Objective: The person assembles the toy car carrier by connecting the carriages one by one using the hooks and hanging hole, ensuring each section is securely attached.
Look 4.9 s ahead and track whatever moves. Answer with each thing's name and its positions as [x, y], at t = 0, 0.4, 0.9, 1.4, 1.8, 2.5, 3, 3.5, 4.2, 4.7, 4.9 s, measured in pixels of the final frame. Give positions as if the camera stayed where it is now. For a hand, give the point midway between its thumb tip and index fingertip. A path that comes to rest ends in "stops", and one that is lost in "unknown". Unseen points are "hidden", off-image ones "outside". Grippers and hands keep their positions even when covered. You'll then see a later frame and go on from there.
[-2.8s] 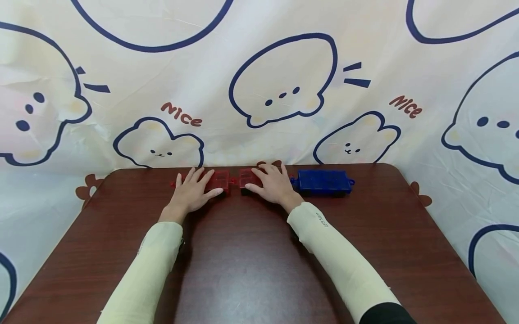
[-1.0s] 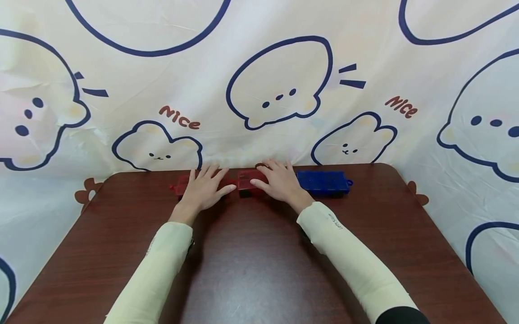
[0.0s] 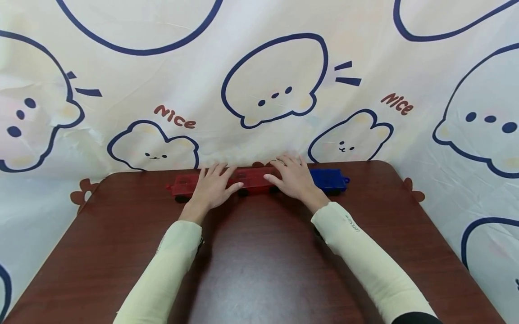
right hand: [262, 169] [267, 170] [275, 171] [280, 173] [286, 175] stops

